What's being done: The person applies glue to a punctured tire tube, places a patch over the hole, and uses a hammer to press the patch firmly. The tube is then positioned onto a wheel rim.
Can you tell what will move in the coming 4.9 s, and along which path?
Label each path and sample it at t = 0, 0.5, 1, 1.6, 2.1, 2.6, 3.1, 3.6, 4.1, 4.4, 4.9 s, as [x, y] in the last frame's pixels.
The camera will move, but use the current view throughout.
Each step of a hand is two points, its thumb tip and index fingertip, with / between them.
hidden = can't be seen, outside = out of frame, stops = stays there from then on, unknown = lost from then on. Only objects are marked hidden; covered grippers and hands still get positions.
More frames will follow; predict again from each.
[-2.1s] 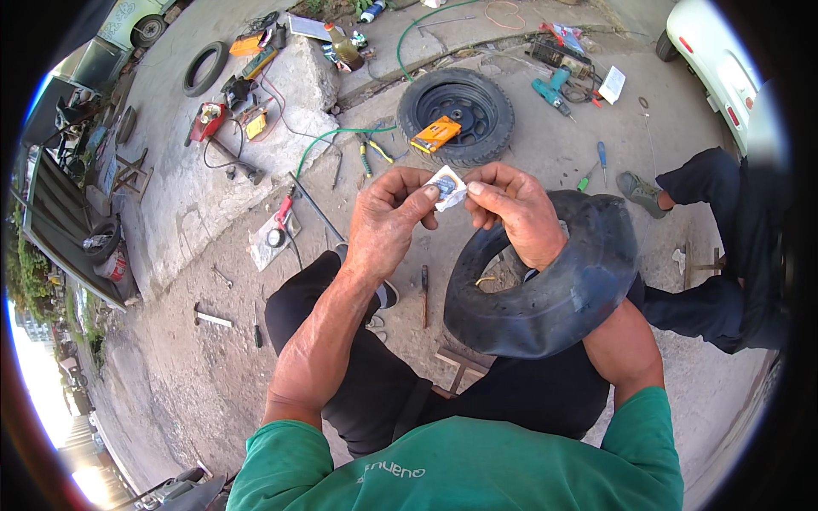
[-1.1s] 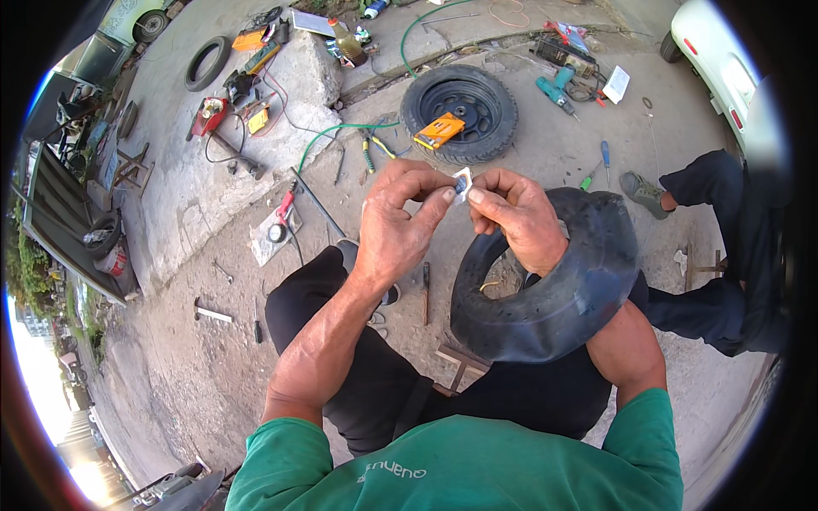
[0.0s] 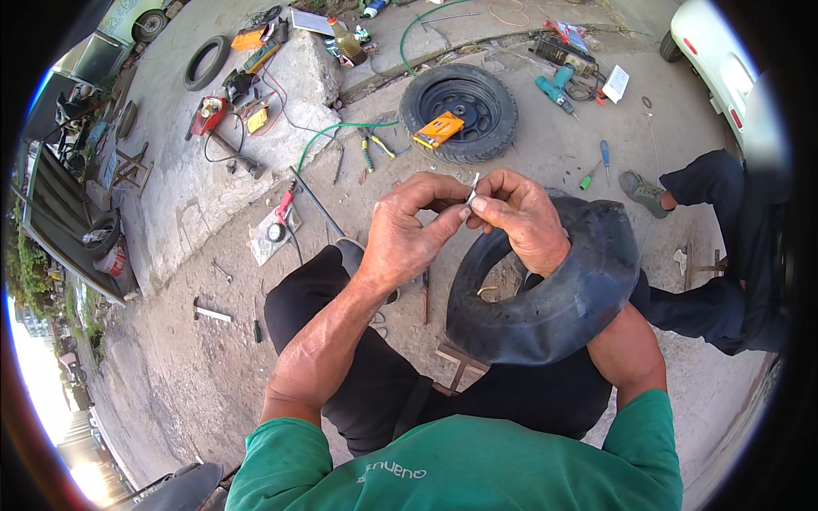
small orange and black tire patch on film: [472, 193] [472, 196] [471, 196] [468, 197] [470, 197] [468, 200] [468, 202] [466, 200] [461, 205] [460, 210] [463, 201]
left hand: [463, 212]/[465, 197] [460, 214]/[464, 204] [457, 211]/[458, 201] [458, 214]/[454, 201] [456, 214]/[459, 203] [453, 214]/[453, 206] [451, 214]/[455, 204] [454, 217]/[454, 202] [448, 216]/[449, 205] [444, 217]/[450, 206] [457, 217]/[457, 207]
right hand: [475, 201]/[474, 201] [478, 204]/[475, 206] [474, 212]/[473, 207] [477, 211]/[473, 205] [471, 214]/[472, 205] [469, 218]/[471, 213] stops

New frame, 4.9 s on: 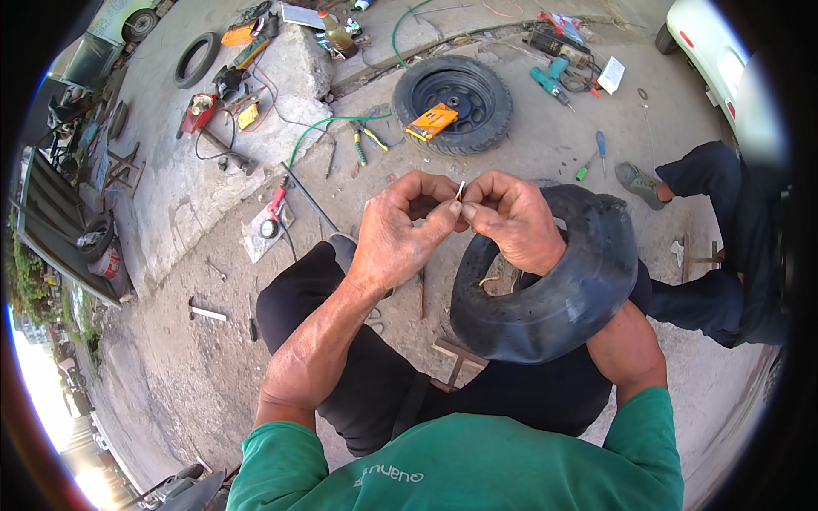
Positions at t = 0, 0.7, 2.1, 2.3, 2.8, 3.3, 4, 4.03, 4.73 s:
black rubber inner tube: [552, 276] [554, 274] [518, 272] [493, 248] [485, 194] [511, 243] [482, 225] [481, 227] [482, 247]
small orange and black tire patch on film: [459, 193] [445, 195] [506, 268] [461, 223] [466, 220] [508, 297] [449, 210] [450, 205] [459, 204]
green and white foil patch backing: [463, 190] [465, 194] hidden hidden hidden [396, 216] stops
left hand: [452, 209]/[452, 200] [429, 187]/[436, 189] [480, 249]/[489, 251] [434, 210]/[448, 212] [439, 217]/[445, 216] [489, 296]/[490, 290] [426, 224]/[420, 216] [424, 218]/[417, 209] [437, 208]/[435, 203]
right hand: [464, 211]/[465, 208] [478, 199]/[473, 203] [461, 235]/[467, 228] [495, 254]/[488, 241] [551, 207]/[506, 169] [534, 202]/[503, 196] [521, 266]/[479, 209] [521, 268]/[477, 209] [512, 294]/[471, 239]

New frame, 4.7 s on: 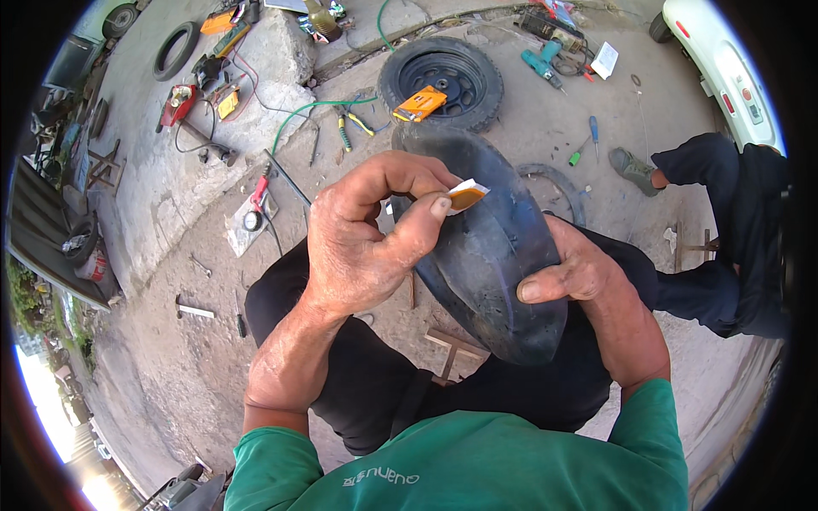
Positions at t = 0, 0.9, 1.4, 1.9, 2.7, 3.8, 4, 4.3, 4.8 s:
black rubber inner tube: [487, 243] [488, 244] [490, 245] [497, 245] [501, 245] [493, 217] [481, 213] [471, 193] [478, 196]
small orange and black tire patch on film: [465, 197] [472, 197] [475, 198] [488, 211] [500, 222] [491, 184] [480, 193] [486, 192] [491, 193]
left hand: [440, 202]/[437, 196] [444, 207]/[441, 197] [448, 214]/[445, 203] [461, 238]/[465, 224] [473, 248]/[484, 236] [465, 168]/[458, 184] [485, 182]/[480, 183] [490, 182]/[480, 162] [493, 184]/[487, 169]
right hand: [522, 296]/[474, 233] [520, 296]/[473, 242] [521, 295]/[474, 242] [521, 299]/[476, 244] [520, 296]/[480, 245] [505, 251]/[481, 202] [490, 254]/[473, 215] [477, 214]/[475, 215] [481, 208]/[484, 215]

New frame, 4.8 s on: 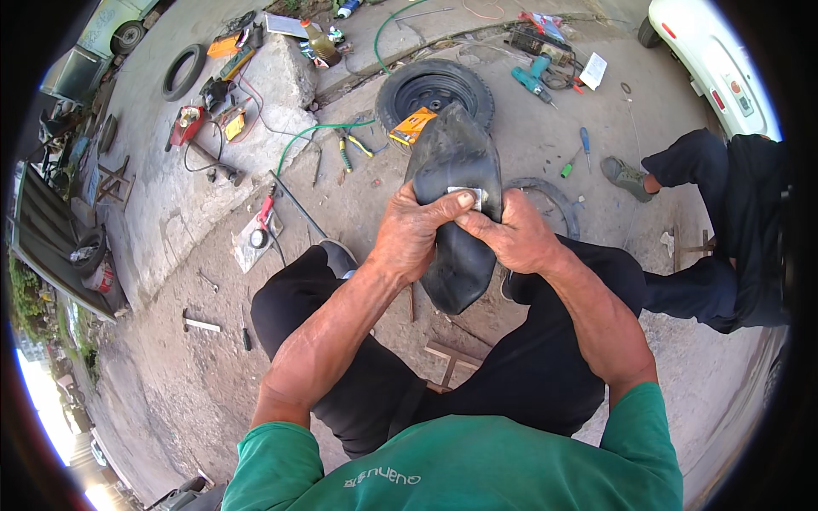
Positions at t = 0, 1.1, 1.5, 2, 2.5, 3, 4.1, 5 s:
black rubber inner tube: [455, 204] [426, 197] [426, 199] [429, 196] [428, 198] [425, 195] [428, 206] [429, 208]
small orange and black tire patch on film: [467, 201] [449, 189] [432, 184] [444, 186] [451, 191] [458, 193] [455, 188] [464, 191]
left hand: [466, 192]/[463, 180] [439, 164]/[444, 162] [442, 175]/[432, 158] [445, 179]/[441, 166] [447, 198]/[446, 177] [449, 190]/[447, 174] [450, 176]/[449, 171] [453, 183]/[457, 175]
right hand: [457, 215]/[463, 222] [446, 190]/[445, 197] [433, 201]/[436, 206] [446, 202]/[449, 210] [455, 208]/[458, 213] [444, 202]/[443, 203] [455, 208]/[446, 194] [450, 211]/[442, 198]

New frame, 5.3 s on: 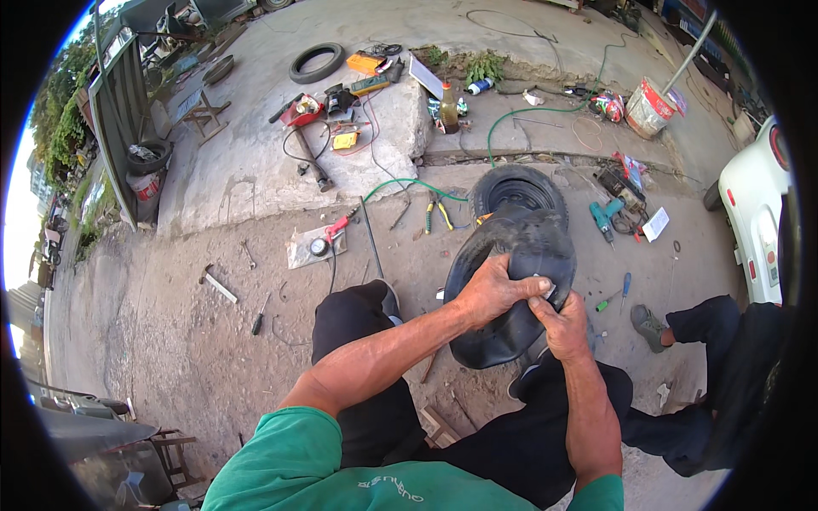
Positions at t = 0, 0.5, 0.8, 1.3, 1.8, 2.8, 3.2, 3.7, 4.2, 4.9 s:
small orange and black tire patch on film: [547, 289] [537, 291] [544, 292] [538, 288] [530, 290] [543, 287] [550, 291] [548, 295] [548, 295] [536, 294]
left hand: [544, 278]/[544, 273] [538, 266]/[541, 274] [538, 273]/[536, 284] [539, 269]/[540, 270] [536, 264]/[536, 264] [546, 298]/[537, 276] [545, 310]/[544, 287] [548, 288]/[548, 277] [547, 285]/[547, 276] [543, 276]/[543, 271]
right hand: [532, 299]/[528, 290] [532, 300]/[528, 295] [550, 279]/[540, 274] [536, 295]/[532, 289] [529, 302]/[528, 294] [551, 305]/[536, 286] [560, 275]/[548, 276] [536, 296]/[531, 292] [530, 300]/[529, 301] [528, 307]/[527, 304]

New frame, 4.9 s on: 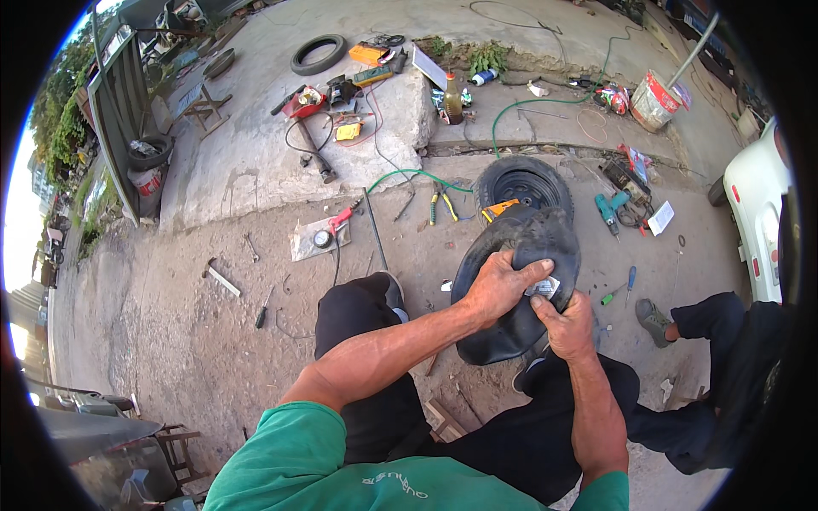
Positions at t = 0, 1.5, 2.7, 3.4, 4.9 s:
left hand: [551, 269]/[551, 264] [548, 302]/[553, 276] [551, 278]/[550, 266] [546, 270]/[542, 265] [547, 272]/[546, 270]
right hand: [535, 300]/[534, 297] [559, 277]/[547, 275] [534, 295]/[530, 290] [532, 297]/[530, 294] [534, 305]/[531, 292]

